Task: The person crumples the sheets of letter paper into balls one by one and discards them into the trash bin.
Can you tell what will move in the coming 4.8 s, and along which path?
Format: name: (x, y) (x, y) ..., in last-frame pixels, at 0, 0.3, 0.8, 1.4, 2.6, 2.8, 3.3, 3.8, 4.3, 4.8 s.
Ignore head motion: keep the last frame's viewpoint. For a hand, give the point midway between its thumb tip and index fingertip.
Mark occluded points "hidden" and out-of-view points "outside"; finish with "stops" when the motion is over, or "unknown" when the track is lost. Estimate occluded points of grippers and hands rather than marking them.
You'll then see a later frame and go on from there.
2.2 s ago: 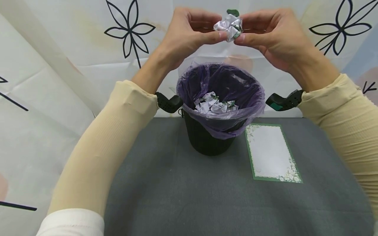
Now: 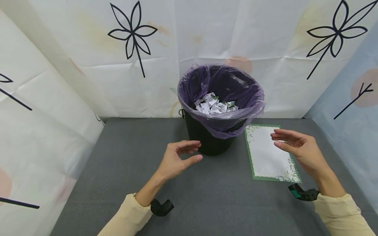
letter paper with green floral border: (270, 152) (270, 152) (270, 152) (270, 152) (271, 150) (272, 150) (279, 144) (287, 142) (267, 139) (231, 132)
left hand: (200, 151) (211, 161) (227, 170) (249, 171) (257, 165) (256, 166) (251, 162) (245, 154) (218, 148) (179, 129)
right hand: (275, 138) (279, 144) (284, 147) (283, 147) (285, 144) (288, 142) (291, 145) (306, 147) (314, 135) (283, 139)

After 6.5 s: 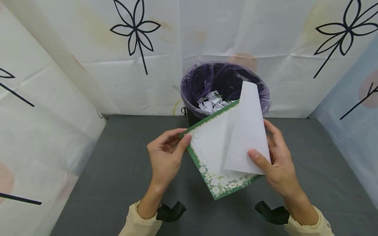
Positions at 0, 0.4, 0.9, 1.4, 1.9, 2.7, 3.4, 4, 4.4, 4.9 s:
letter paper with green floral border: (233, 141) (234, 138) (238, 136) (237, 136) (233, 139) (231, 150) (228, 153) (227, 160) (229, 158) (233, 146)
left hand: (188, 135) (191, 139) (216, 144) (227, 143) (228, 146) (222, 153) (218, 147) (222, 148) (222, 142) (222, 147)
right hand: (256, 134) (255, 133) (251, 132) (251, 132) (247, 132) (242, 148) (253, 150) (245, 150) (249, 148) (252, 144)

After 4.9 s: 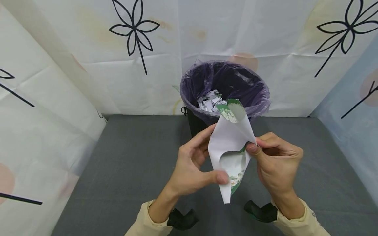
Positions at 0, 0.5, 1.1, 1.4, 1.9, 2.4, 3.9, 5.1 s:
letter paper with green floral border: (232, 146) (230, 139) (235, 137) (234, 134) (236, 133) (244, 131) (236, 138) (245, 146)
left hand: (221, 147) (228, 141) (215, 151) (220, 146) (225, 138) (229, 134) (220, 135) (230, 152)
right hand: (251, 144) (249, 147) (253, 139) (253, 140) (253, 141) (247, 138) (244, 148) (247, 147)

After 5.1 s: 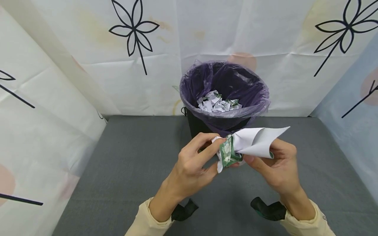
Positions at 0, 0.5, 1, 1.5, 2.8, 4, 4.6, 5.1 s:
letter paper with green floral border: (244, 145) (244, 144) (241, 150) (236, 148) (229, 143) (234, 147) (238, 151) (241, 151)
left hand: (229, 151) (233, 156) (234, 158) (229, 157) (228, 139) (231, 154) (234, 165) (236, 158)
right hand: (246, 146) (258, 136) (253, 144) (237, 162) (238, 151) (240, 143) (246, 144) (251, 153)

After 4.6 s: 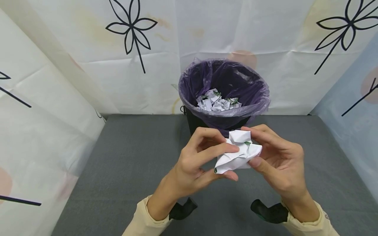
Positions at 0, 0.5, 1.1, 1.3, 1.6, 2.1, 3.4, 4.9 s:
letter paper with green floral border: (238, 151) (241, 151) (239, 154) (237, 153) (234, 154) (233, 150) (230, 145) (230, 149)
left hand: (234, 165) (236, 159) (227, 163) (229, 155) (227, 152) (226, 147) (220, 142) (229, 147)
right hand: (247, 144) (251, 153) (248, 156) (245, 157) (243, 161) (242, 159) (239, 156) (239, 156)

